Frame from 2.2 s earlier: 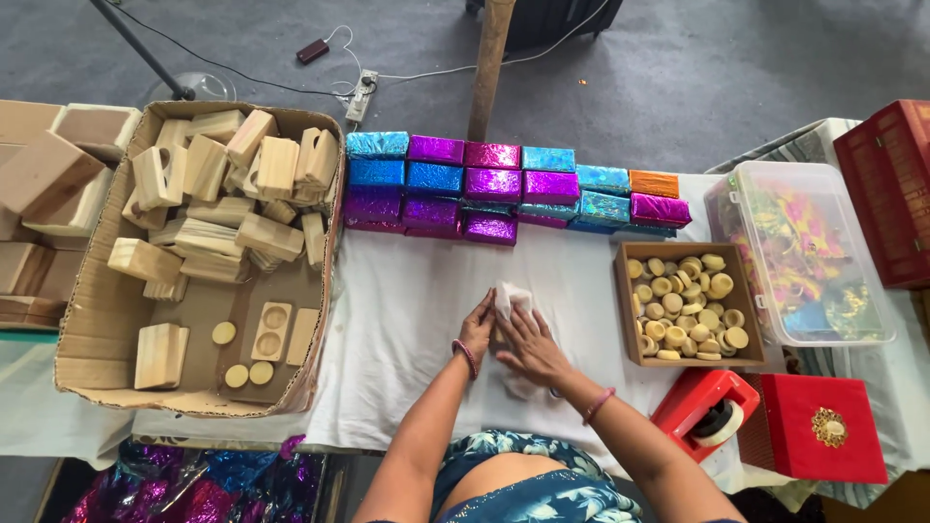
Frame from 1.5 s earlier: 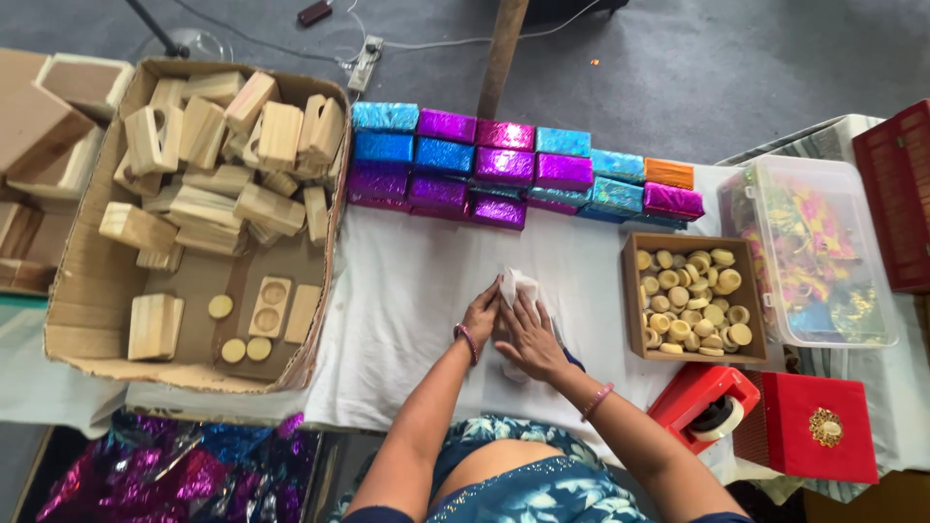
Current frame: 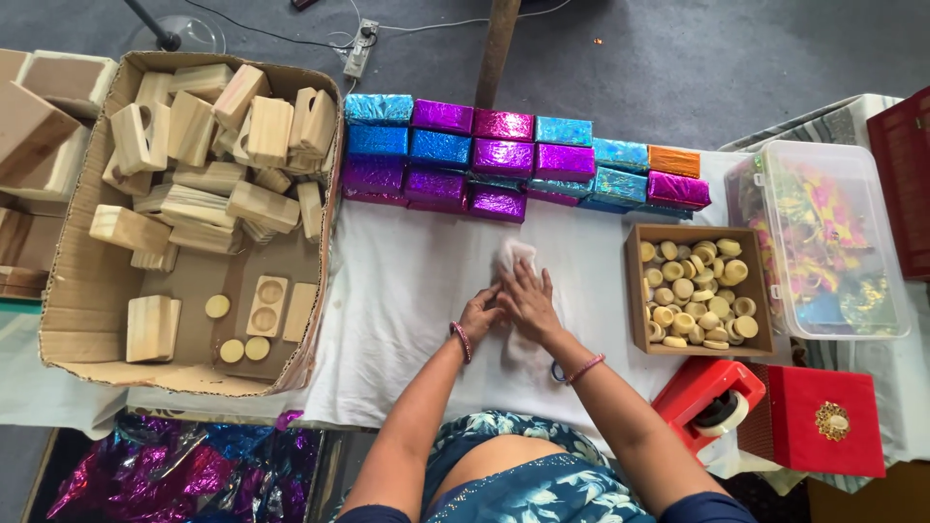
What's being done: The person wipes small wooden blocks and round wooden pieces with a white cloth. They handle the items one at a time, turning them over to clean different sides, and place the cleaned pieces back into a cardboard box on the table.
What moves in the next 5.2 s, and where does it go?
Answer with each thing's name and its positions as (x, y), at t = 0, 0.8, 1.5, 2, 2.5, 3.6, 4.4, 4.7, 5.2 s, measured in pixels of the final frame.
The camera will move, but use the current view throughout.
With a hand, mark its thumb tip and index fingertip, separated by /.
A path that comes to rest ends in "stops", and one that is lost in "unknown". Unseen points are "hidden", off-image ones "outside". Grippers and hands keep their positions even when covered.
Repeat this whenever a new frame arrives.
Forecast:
white wiping cloth: (519, 264) (521, 259) (531, 315) (544, 292) (532, 270) (534, 269) (578, 260) (586, 251) (544, 288)
left hand: (506, 302)/(506, 280) (507, 304)/(506, 276) (511, 308)/(508, 280) (506, 283)/(483, 259) (516, 278)/(523, 270) (521, 285)/(521, 264) (526, 291)/(512, 253) (514, 276)/(522, 265) (519, 287)/(519, 269)
right hand: (500, 296)/(504, 266) (505, 296)/(513, 262) (537, 345)/(518, 317) (548, 260)/(532, 273) (529, 259)/(532, 240) (546, 254)/(538, 243) (557, 275)/(567, 254) (540, 279)/(546, 259) (540, 260)/(551, 245)

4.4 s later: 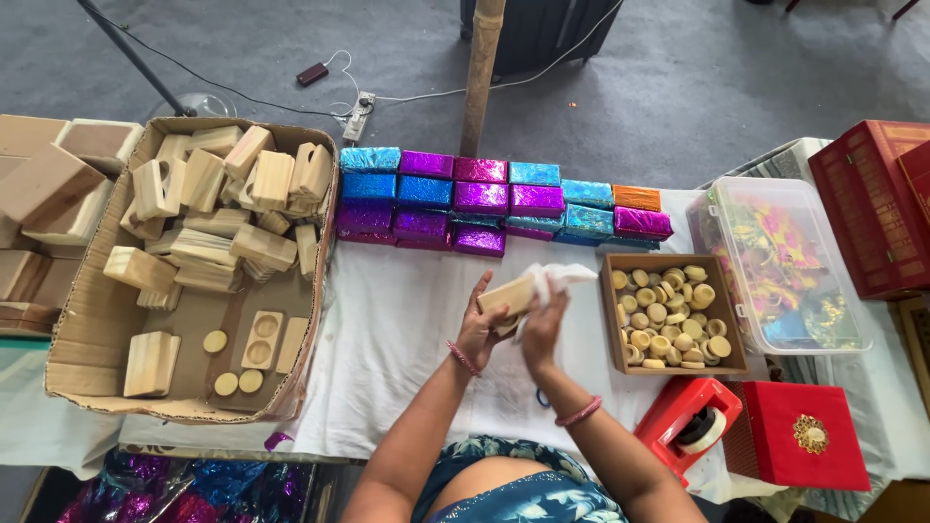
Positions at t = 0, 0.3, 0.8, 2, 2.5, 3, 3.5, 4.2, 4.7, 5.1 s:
white wiping cloth: (554, 279) (561, 271) (524, 306) (534, 282) (517, 283) (504, 296) (496, 310) (485, 306) (494, 304) (546, 276)
rectangular wooden block: (507, 299) (509, 311) (505, 318) (513, 308) (522, 324) (492, 281) (486, 288) (491, 294) (473, 293) (516, 324)
left hand: (506, 309)/(493, 276) (496, 297)/(504, 288) (502, 309)/(503, 294) (507, 306)/(511, 280) (521, 311)/(527, 291) (482, 287)/(478, 269) (440, 277)/(476, 268) (446, 289)/(477, 280) (468, 289)/(452, 276) (517, 335)/(503, 319)
right hand: (536, 294)/(544, 274) (520, 299)/(525, 280) (519, 280)/(528, 266) (530, 290)/(541, 268) (524, 273)/(513, 280) (502, 313)/(506, 286) (479, 323)/(477, 308) (479, 330)/(474, 313) (496, 307)/(489, 300) (546, 275)/(547, 269)

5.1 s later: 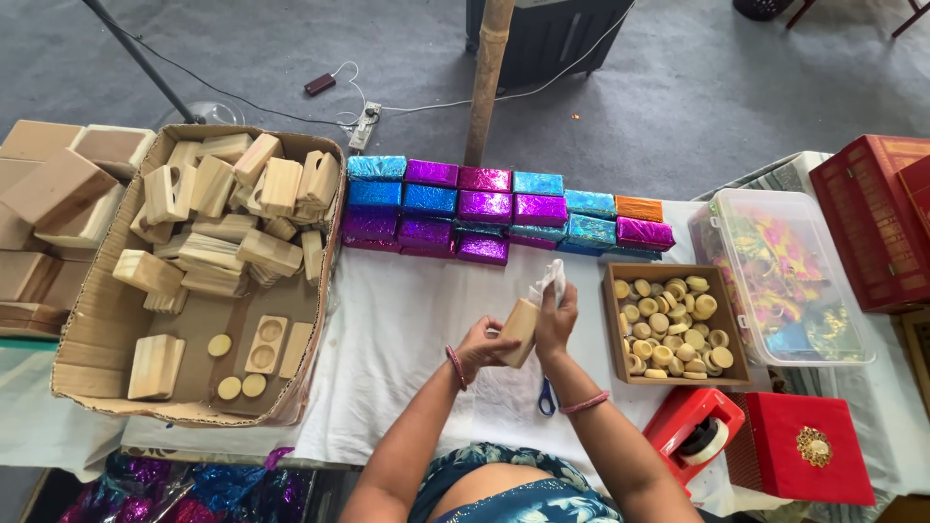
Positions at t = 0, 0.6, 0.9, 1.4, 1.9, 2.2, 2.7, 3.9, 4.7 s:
white wiping cloth: (549, 283) (506, 297) (522, 299) (511, 330) (485, 323) (512, 281) (499, 294) (529, 291) (509, 334)
rectangular wooden block: (519, 331) (504, 336) (497, 318) (473, 313) (476, 295) (501, 327) (493, 319) (512, 327) (482, 297)
left hand: (520, 342)/(506, 326) (502, 310)/(509, 297) (494, 312)/(492, 289) (447, 296)/(444, 295) (464, 298)/(483, 290) (492, 311)/(495, 298) (471, 303)/(490, 297) (511, 309)/(511, 293) (470, 290)/(458, 274)
right hand: (550, 282)/(550, 276) (506, 304)/(508, 286) (510, 306)/(517, 295) (500, 339)/(508, 324) (481, 352)/(478, 329) (506, 295)/(514, 276) (493, 318)/(504, 289) (533, 294)/(529, 284) (518, 328)/(505, 320)

